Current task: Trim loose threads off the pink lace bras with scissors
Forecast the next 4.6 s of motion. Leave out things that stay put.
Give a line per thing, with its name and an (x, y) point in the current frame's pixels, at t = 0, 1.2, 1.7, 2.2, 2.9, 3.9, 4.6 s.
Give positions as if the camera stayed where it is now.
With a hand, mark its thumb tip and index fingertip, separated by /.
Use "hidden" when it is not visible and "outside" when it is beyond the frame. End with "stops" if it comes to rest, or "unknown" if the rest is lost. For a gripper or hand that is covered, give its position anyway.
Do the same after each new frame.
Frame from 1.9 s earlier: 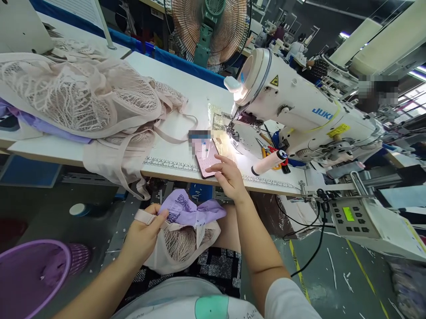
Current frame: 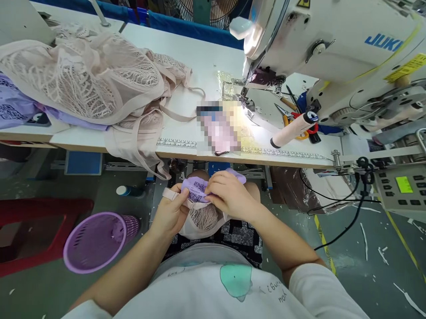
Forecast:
pink lace bra: (203, 219) (198, 216) (194, 217) (189, 214) (199, 204) (203, 201) hidden
purple printed fabric tag: (203, 186) (210, 184) (210, 190) (209, 202) (207, 209) (201, 211) hidden
left hand: (193, 190)/(188, 190) (191, 185)/(190, 184) (191, 188)/(192, 189) (190, 191)/(188, 192) (192, 184)/(187, 187) (188, 181)/(188, 182) unknown
right hand: (204, 198)/(205, 197) (236, 134)/(227, 132) (239, 135)/(228, 137) (223, 121)/(217, 117) (234, 112)/(226, 109) (234, 114)/(223, 119) (247, 107)/(230, 119)

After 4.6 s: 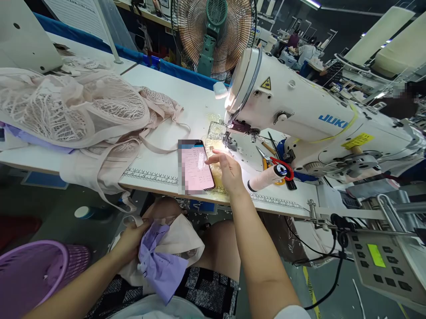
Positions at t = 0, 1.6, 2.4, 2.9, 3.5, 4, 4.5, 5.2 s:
pink lace bra: hidden (157, 259) outside outside outside outside outside outside
purple printed fabric tag: hidden (162, 264) (182, 280) (188, 292) (182, 277) (171, 302) outside outside
right hand: (223, 155)/(207, 162) (224, 154)/(212, 162) outside/(179, 293) outside/(176, 275) (169, 306)/(176, 273) (170, 304)/(178, 273) (188, 318)/outside outside

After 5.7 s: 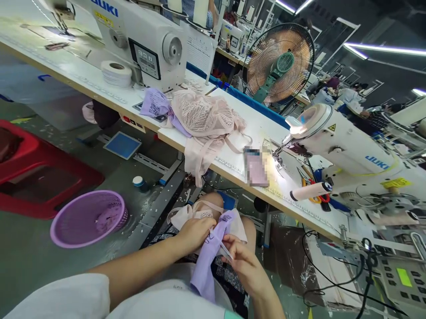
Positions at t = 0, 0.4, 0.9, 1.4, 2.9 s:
pink lace bra: (203, 217) (198, 221) (205, 233) (204, 227) (204, 227)
pink lace bra: (200, 115) (200, 115) (200, 115) (200, 115) (192, 142)
purple printed fabric tag: (210, 253) (206, 219) (202, 195) (236, 239) (206, 205)
purple printed fabric tag: (158, 105) (158, 105) (158, 105) (169, 119) (180, 164)
right hand: (230, 261)/(233, 263) (239, 251)/(241, 258) (206, 213)/(213, 204) (240, 222)/(247, 236) (181, 159)/(184, 165)

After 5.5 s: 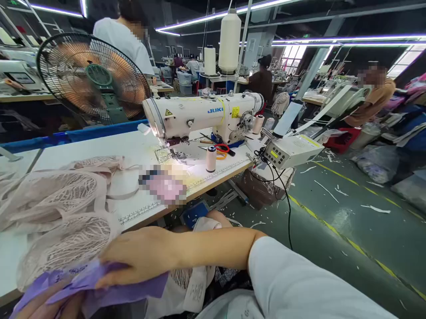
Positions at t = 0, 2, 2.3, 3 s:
pink lace bra: (70, 244) hidden (46, 280) (18, 294)
purple printed fabric tag: (130, 285) hidden (96, 300) (66, 291)
purple printed fabric tag: (50, 288) hidden outside (97, 313)
red and yellow scissors: (218, 147) outside outside outside
right hand: (92, 297)/(107, 278) outside outside outside

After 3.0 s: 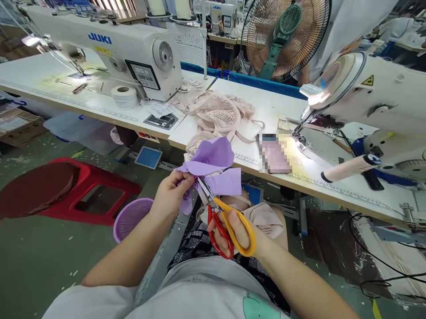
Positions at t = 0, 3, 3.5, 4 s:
pink lace bra: (203, 142) (207, 154) stops
purple printed fabric tag: (213, 159) (131, 184) (141, 194) (128, 162)
purple printed fabric tag: (216, 184) (200, 201) (200, 200) (204, 195)
red and yellow scissors: (221, 215) (205, 226) (197, 225) (227, 243)
left hand: (195, 178)/(194, 180) (177, 177)/(175, 182) (171, 182)/(170, 178) (170, 176)/(164, 179)
right hand: (228, 211)/(208, 232) (210, 210)/(192, 247) (196, 202)/(181, 241) (229, 255)/(219, 258)

